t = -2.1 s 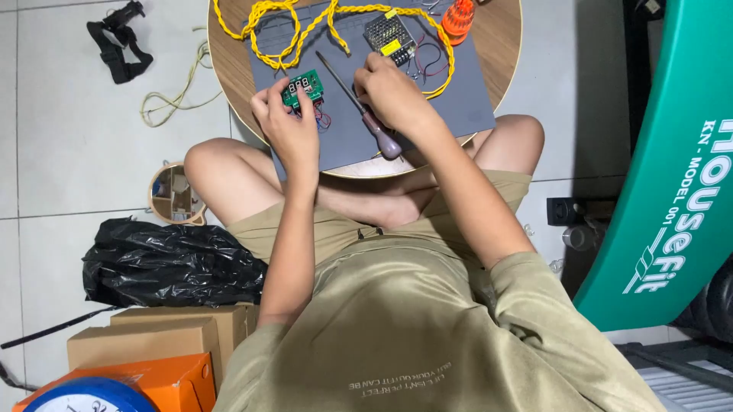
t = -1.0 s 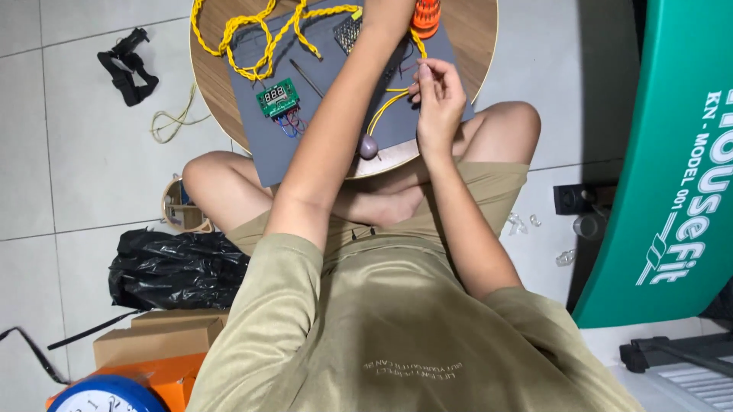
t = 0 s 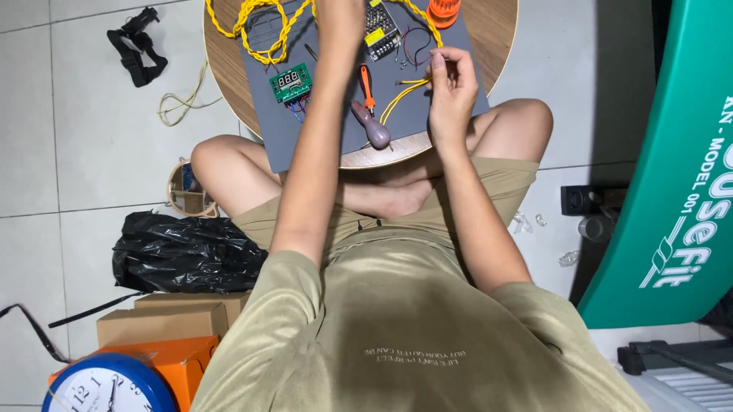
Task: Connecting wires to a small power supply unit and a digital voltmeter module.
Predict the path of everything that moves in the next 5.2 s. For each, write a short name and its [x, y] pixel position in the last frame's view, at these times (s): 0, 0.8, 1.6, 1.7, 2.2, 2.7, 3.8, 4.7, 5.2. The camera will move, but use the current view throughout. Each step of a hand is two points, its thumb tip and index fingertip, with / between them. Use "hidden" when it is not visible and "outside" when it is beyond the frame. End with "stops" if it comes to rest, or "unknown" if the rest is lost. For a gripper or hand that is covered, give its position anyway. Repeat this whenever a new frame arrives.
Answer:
perforated metal power supply with yellow labels: [381, 32] [368, 48] stops
left hand: outside [349, 32]/[355, 20] [356, 48]/[358, 45] [356, 50]/[359, 45] [358, 51]/[360, 47] [357, 49]/[360, 46] [356, 52]/[360, 46] [377, 66]/[353, 18] [380, 67]/[345, 14]
right hand: [440, 57]/[435, 55] [386, 39]/[385, 33] [377, 44]/[376, 43] [378, 44]/[377, 41] [379, 46]/[377, 42] [379, 45]/[381, 44] [382, 43]/[380, 41] [472, 6]/[475, 0] [459, 3]/[468, 6]

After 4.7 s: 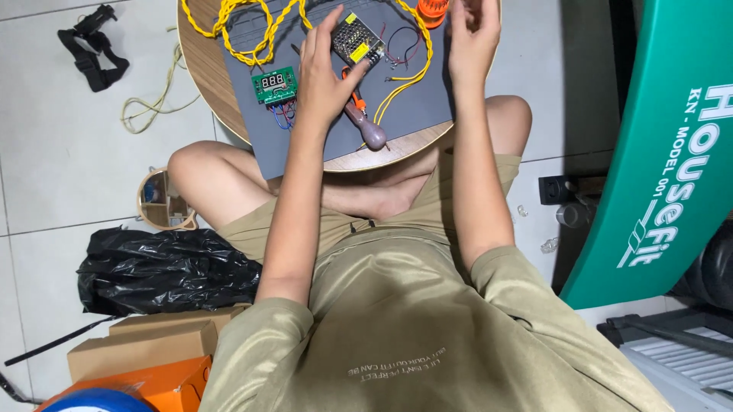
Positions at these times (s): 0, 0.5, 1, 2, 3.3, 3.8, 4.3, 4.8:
left hand: [366, 60]/[340, 10] [368, 61]/[333, 6] [361, 65]/[330, 12] [366, 67]/[336, 15] [363, 66]/[330, 12] [357, 72]/[333, 15] stops
right hand: outside outside outside [367, 39]/[365, 40] outside [371, 32]/[368, 32] [363, 38]/[360, 38] [365, 41]/[360, 40]

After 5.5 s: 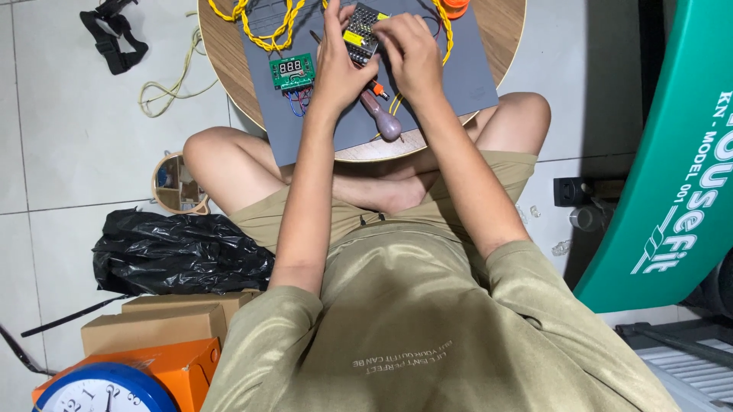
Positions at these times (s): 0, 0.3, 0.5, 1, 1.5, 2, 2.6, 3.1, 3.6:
small metal screwdriver bit: hidden hidden hidden hidden [383, 25] [395, 17] [401, 23] [422, 172] [432, 178]
right hand: [382, 29]/[376, 27] [386, 25]/[380, 25] [382, 27]/[377, 26] [377, 34]/[372, 28] [387, 24]/[387, 16] [400, 17]/[402, 9] [401, 36]/[409, 16] [433, 163]/[426, 156] [438, 189]/[439, 173]

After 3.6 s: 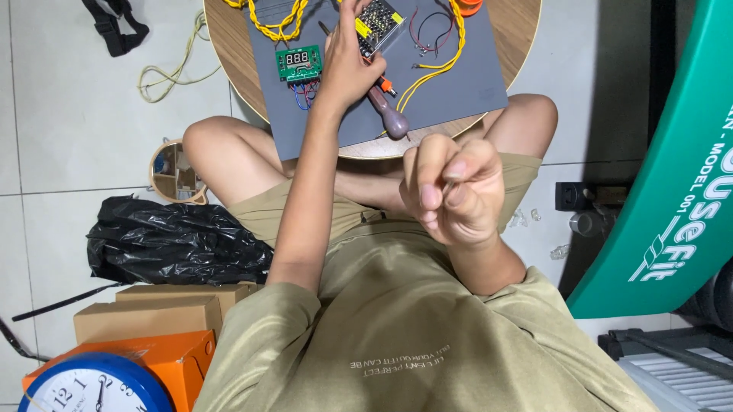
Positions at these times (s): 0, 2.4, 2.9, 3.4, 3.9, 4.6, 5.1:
orange screwdriver bit holder: [468, 5] [468, 5] [468, 5] outside outside outside [464, 1]

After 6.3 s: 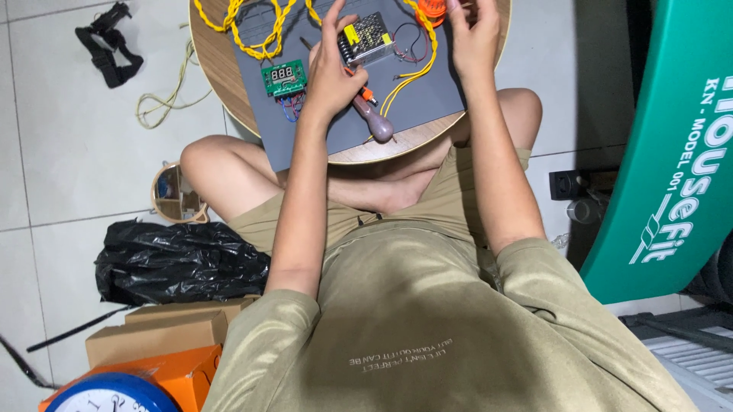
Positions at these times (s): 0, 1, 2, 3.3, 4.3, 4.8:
left hand: [356, 71]/[343, 2] [360, 72]/outside [366, 66]/[345, 2] [372, 67]/outside stops
right hand: outside outside [396, 33]/[385, 31] [376, 15]/[368, 7] outside outside

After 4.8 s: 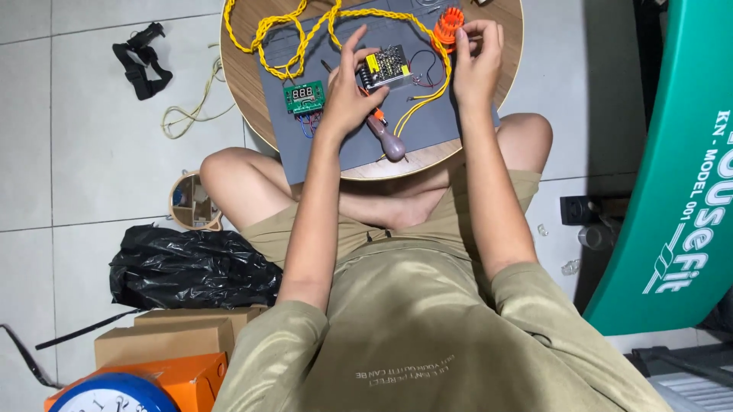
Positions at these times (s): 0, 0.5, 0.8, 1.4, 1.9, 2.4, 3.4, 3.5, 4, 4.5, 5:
left hand: [387, 90]/[363, 28] [387, 93]/[367, 33] [387, 94]/[367, 34] [386, 93]/[375, 39] [385, 92]/[383, 48] [385, 92]/[378, 41] stops
right hand: [463, 30]/[463, 32] [428, 38]/[421, 35] [411, 37]/[404, 41] [405, 46]/[401, 43] [396, 46]/[389, 39] [403, 51]/[388, 34] [454, 34]/[459, 38] [453, 35]/[459, 37] [451, 35]/[454, 37] [460, 32]/[460, 35] [405, 47]/[398, 33]

